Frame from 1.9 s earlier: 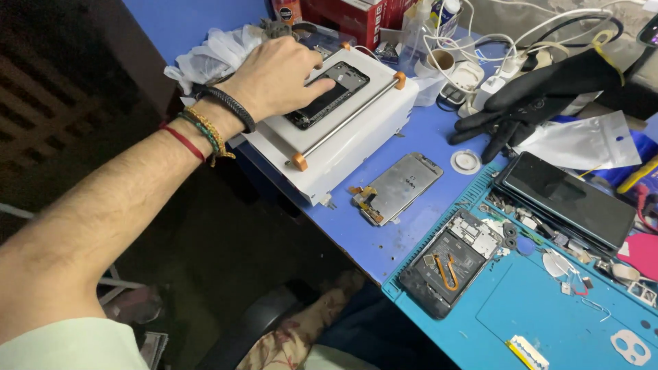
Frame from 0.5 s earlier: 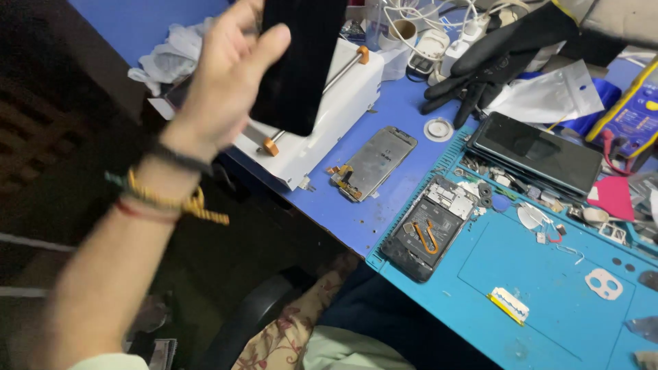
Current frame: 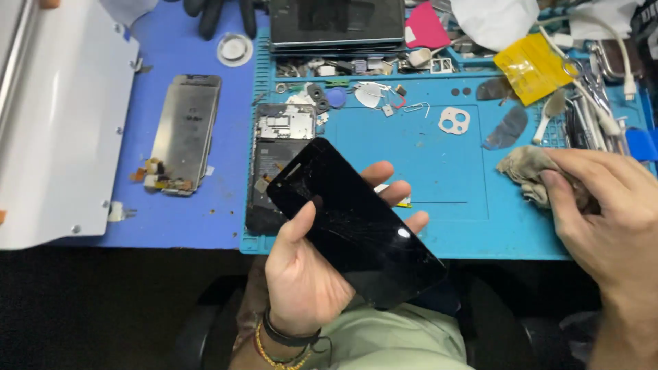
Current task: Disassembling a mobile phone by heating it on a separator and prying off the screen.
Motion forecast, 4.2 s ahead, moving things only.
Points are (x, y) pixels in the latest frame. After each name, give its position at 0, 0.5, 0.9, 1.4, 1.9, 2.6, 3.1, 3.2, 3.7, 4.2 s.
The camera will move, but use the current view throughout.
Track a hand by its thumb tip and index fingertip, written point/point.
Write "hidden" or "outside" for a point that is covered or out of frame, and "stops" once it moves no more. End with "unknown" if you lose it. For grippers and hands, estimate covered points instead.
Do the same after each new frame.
cracked black phone screen assembly: (355, 223) (316, 210) (328, 192) (331, 206) (340, 207) (395, 175) (419, 182) (420, 182) (415, 174) (329, 190)
razor blade with yellow tape: (402, 200) (402, 200) hidden hidden hidden (521, 173) (522, 185) (524, 200) (502, 179) (453, 173)
dirty grey rag: (540, 177) (562, 156) (547, 143) (547, 143) (547, 143) (547, 143) (547, 143) (547, 143) (547, 143) hidden
left hand: (308, 204)/(361, 169) (241, 215)/(332, 127) (258, 170)/(319, 111) (250, 165)/(312, 110) (264, 150)/(346, 110) (341, 149)/(431, 129) (368, 153)/(461, 161) (368, 153)/(461, 161) (357, 151)/(449, 144) (251, 202)/(311, 152)
right hand: (554, 164)/(549, 151) (508, 195)/(506, 167) (399, 195)/(399, 186) (416, 197)/(408, 190) (423, 179)/(429, 187) (526, 172)/(529, 147) (534, 191)/(513, 176) (542, 205)/(516, 195) (503, 177)/(489, 164) (447, 173)/(434, 159)

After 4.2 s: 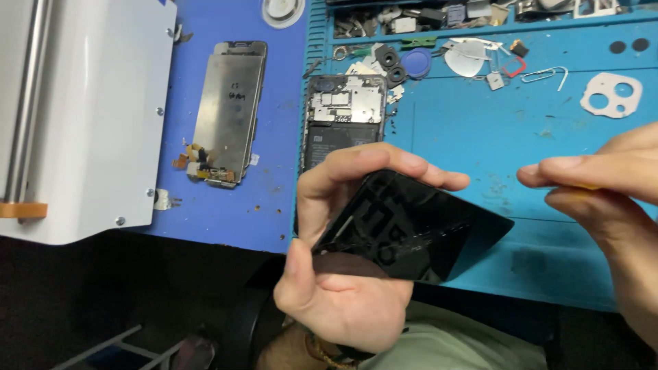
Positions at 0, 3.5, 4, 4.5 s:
cracked black phone screen assembly: (411, 226) (458, 252) (402, 233) (429, 252)
razor blade with yellow tape: (578, 186) hidden hidden (581, 219)
left hand: (300, 240)/(383, 167) (332, 250)/(454, 196) (317, 182)/(361, 171) (379, 206)/(373, 191)

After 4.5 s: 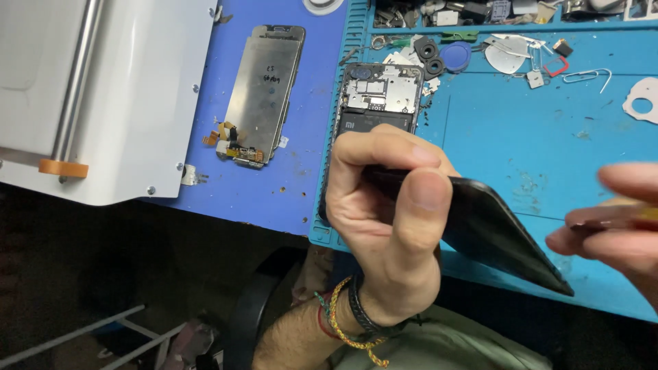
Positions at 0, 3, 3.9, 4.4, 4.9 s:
cracked black phone screen assembly: (478, 226) (514, 197) (516, 183) (499, 182) (470, 190)
razor blade with yellow tape: (617, 219) hidden hidden (587, 243) (597, 249)
left hand: (435, 177)/(420, 168) (495, 164)/(461, 157) (484, 153)/(442, 148) (453, 147)/(418, 148) (411, 144)/(383, 159)

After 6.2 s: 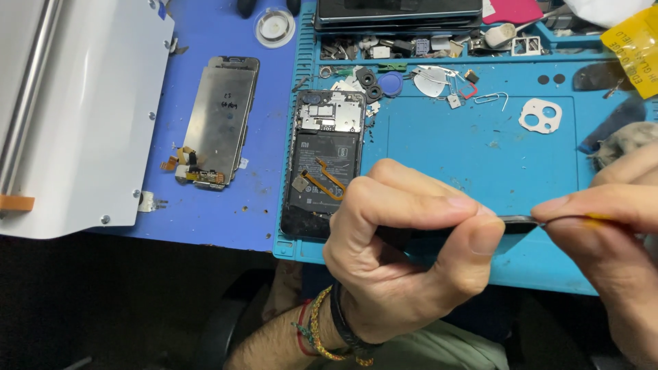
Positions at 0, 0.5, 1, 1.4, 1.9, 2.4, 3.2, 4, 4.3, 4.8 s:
cracked black phone screen assembly: (432, 238) (435, 230) (463, 219) (431, 196) (430, 192) (432, 213) (423, 241) (420, 229) (423, 231) (435, 232)
razor blade with yellow tape: (581, 217) (555, 224) (531, 230) (517, 231) (520, 228) (580, 222) (640, 217) (551, 183) (557, 189) (577, 194)
left hand: (492, 224)/(449, 216) (474, 209)/(431, 203) (450, 188)/(416, 187) (400, 160)/(375, 167) (399, 155)/(376, 162) (408, 177)/(384, 180) (473, 230)/(434, 220) (461, 205)/(425, 199) (467, 207)/(430, 201) (489, 214)/(456, 204)

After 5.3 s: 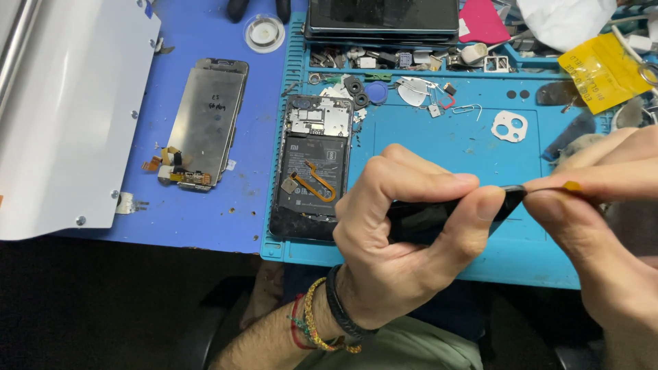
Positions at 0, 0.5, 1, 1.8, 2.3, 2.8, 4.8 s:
cracked black phone screen assembly: (437, 216) (427, 206) (431, 201) (441, 190) (437, 196) (518, 254) (559, 279)
razor blade with yellow tape: (560, 187) (535, 194) (522, 216) (492, 232) (493, 238) hidden hidden
left hand: (490, 197)/(460, 188) (471, 187)/(440, 180) (467, 181)/(433, 174) (435, 154)/(406, 154) (436, 162)/(410, 157) (567, 258)/(550, 234) (539, 258)/(585, 269)
right hand: (523, 180)/(525, 172) (514, 192)/(522, 184) (497, 212)/(505, 207) (481, 225)/(483, 224) (486, 240)/(491, 245) unknown

